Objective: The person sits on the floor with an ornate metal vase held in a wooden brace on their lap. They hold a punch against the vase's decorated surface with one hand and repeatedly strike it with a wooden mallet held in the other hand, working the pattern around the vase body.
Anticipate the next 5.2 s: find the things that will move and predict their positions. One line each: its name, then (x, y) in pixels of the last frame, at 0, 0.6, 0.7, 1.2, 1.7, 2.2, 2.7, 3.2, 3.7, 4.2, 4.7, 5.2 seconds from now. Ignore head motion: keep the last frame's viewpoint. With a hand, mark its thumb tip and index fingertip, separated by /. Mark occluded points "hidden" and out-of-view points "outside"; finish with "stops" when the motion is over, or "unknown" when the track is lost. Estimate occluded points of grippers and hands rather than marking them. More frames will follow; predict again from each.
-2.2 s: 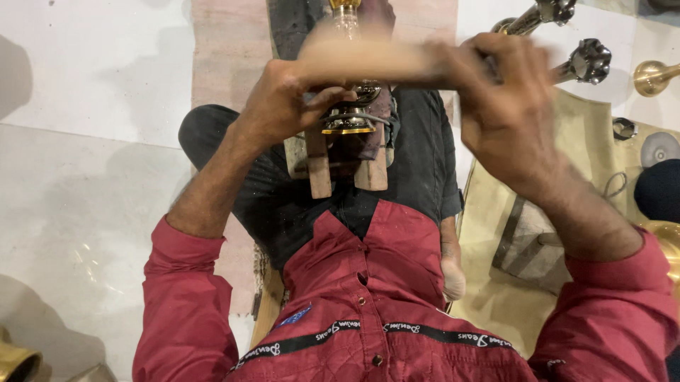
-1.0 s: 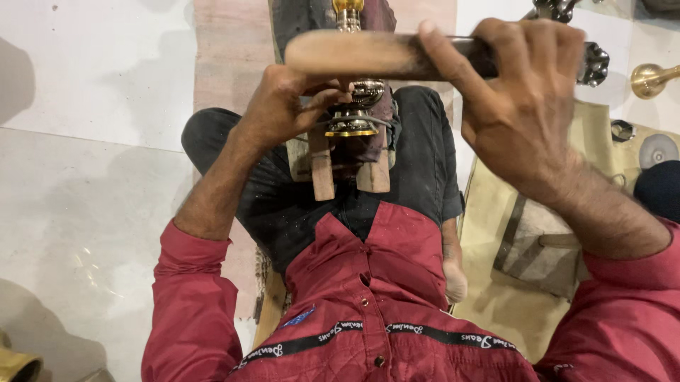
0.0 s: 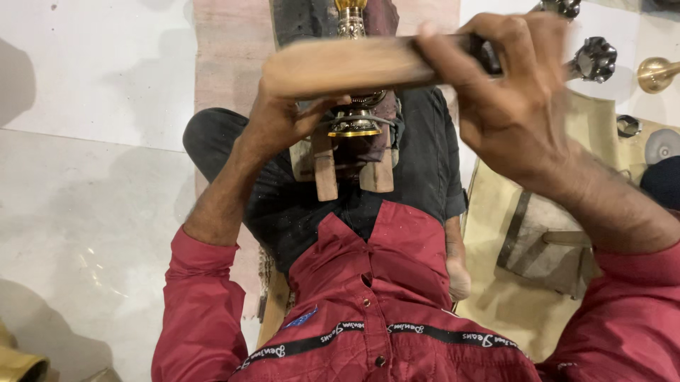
flat wooden mallet: (391, 64) (405, 41) (393, 59) (385, 74) (395, 57) (397, 70) (411, 44) (446, 45) (443, 45) (462, 41) (420, 73) (490, 54)
right hand: (469, 67)/(426, 44) (473, 67)/(425, 39) (474, 72)/(436, 43) (461, 75)/(421, 53) (473, 76)/(440, 37) (467, 74)/(431, 46) (492, 85)/(481, 35) (488, 83)/(511, 30) (492, 90)/(484, 36) (512, 95)/(534, 35) (488, 91)/(468, 45) (503, 95)/(538, 36)

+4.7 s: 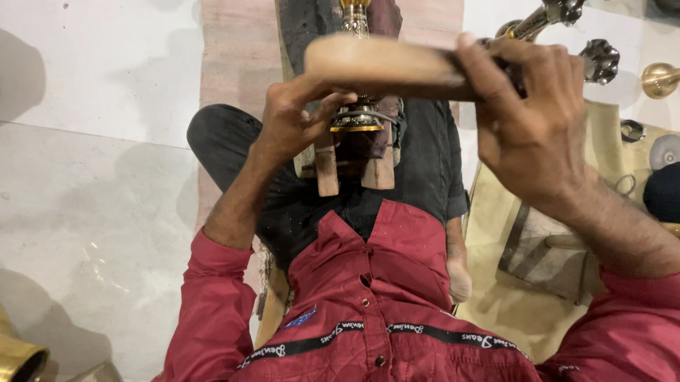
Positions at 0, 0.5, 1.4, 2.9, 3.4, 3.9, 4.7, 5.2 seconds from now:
flat wooden mallet: (421, 71) (490, 53) (471, 56) (343, 173) (362, 133) (443, 113) (440, 87) (433, 83)
small punch: (346, 79) (351, 79) (355, 86) hidden hidden hidden (392, 48) (398, 57)
ornate engraved metal vase: (357, 106) (357, 106) (357, 106) hidden hidden (386, 25) stops
left hand: (347, 93)/(347, 83) (351, 93)/(352, 70) (355, 101)/(360, 77) unknown
right hand: (488, 91)/(468, 43) (503, 94)/(537, 34) (507, 92)/(519, 30) (359, 145)/(366, 124) (382, 139)/(380, 118) (415, 141)/(422, 130) (440, 142)/(465, 97) (453, 132)/(463, 82)

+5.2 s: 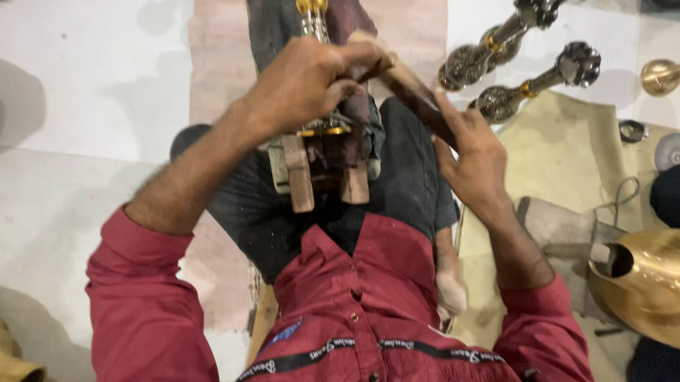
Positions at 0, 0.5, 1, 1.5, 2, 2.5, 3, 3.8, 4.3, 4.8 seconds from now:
flat wooden mallet: (412, 93) (459, 60) (452, 65) (461, 66) (407, 68) (410, 69) (453, 72) (448, 67) (475, 54) (457, 54)
small punch: (372, 70) (372, 76) (368, 79) (368, 78) (363, 81) (362, 81) (368, 77) (362, 78) stops
left hand: (361, 87)/(384, 57) (360, 96)/(382, 60) (356, 100)/(375, 66) (360, 100)/(380, 66) (356, 96)/(374, 64) (352, 95)/(372, 62) (359, 100)/(373, 69) (356, 100)/(374, 68) (354, 95)/(372, 68) (355, 102)/(369, 69)
right hand: (437, 140)/(441, 91) (440, 122)/(479, 74) (438, 120)/(466, 70) (437, 123)/(469, 73) (442, 124)/(467, 79) (444, 121)/(458, 69) (442, 115)/(473, 70) (444, 114)/(472, 67) (445, 114)/(497, 57) (442, 106)/(475, 52)

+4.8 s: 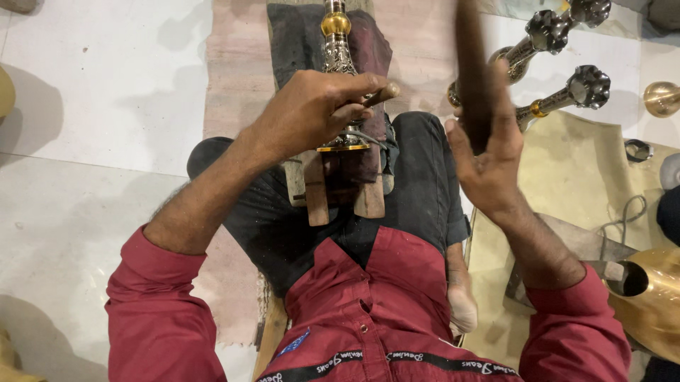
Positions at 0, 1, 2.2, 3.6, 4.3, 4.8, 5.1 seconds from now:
flat wooden mallet: (473, 74) (403, 82) (446, 82) (442, 74) (428, 72) (390, 93) (398, 83)
small punch: (379, 97) (371, 101) (375, 98) (367, 94) (364, 98) (359, 100) (356, 101)
left hand: (371, 118)/(387, 87) (367, 119)/(384, 88) (368, 117)/(379, 94) (355, 113)/(369, 87) (350, 116)/(360, 93) (351, 117)/(356, 109) (347, 113)/(353, 98)
right hand: (456, 123)/(492, 73) (456, 132)/(470, 85) (454, 124)/(479, 82) (461, 127)/(470, 80) (458, 118)/(472, 77) (458, 118)/(450, 75) (455, 113)/(450, 75)

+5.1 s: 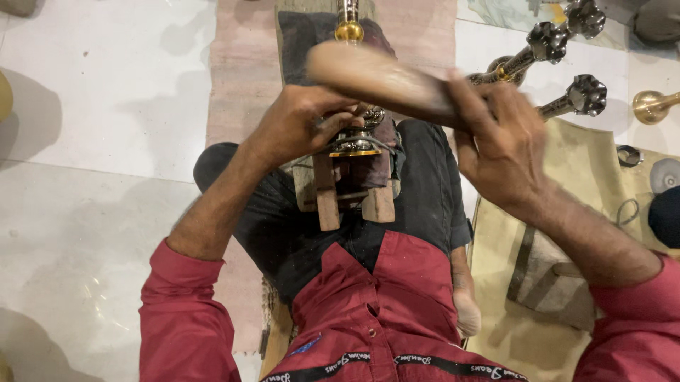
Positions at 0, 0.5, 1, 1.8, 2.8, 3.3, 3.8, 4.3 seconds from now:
flat wooden mallet: (404, 89) (413, 91) (407, 85) (384, 100) (376, 100) (372, 96) (370, 98) (361, 109)
left hand: (353, 119)/(359, 104) (352, 121)/(357, 105) (345, 120)/(355, 106) (343, 125)/(349, 116) (335, 120)/(342, 106) (337, 124)/(342, 116) (338, 127)/(343, 111) (332, 131)/(337, 116)
right hand: (459, 119)/(456, 82) (455, 118)/(450, 80) (456, 118)/(454, 79) (453, 120)/(441, 81) (439, 115)/(419, 76) (449, 104)/(421, 68) (447, 106)/(407, 73) (448, 106)/(413, 70)

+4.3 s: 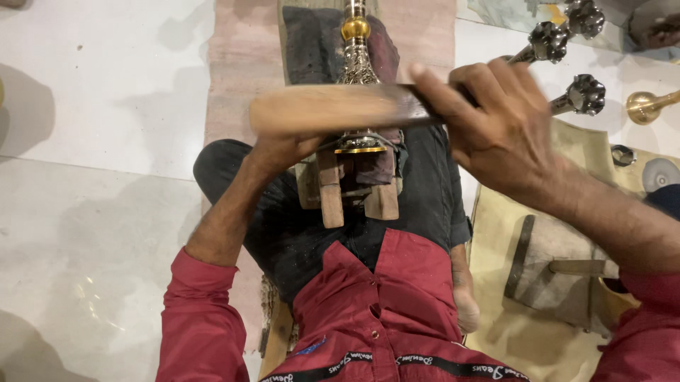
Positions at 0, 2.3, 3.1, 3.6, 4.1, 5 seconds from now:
flat wooden mallet: (367, 107) (429, 140) (428, 115) (420, 124) (486, 81) (478, 87)
small punch: hidden hidden (388, 83) (404, 99) stops
right hand: (453, 104)/(421, 68) (415, 186)/(423, 172) (428, 161)/(447, 150) (435, 155)/(448, 142) (455, 125)/(471, 119) (453, 126)/(462, 111)

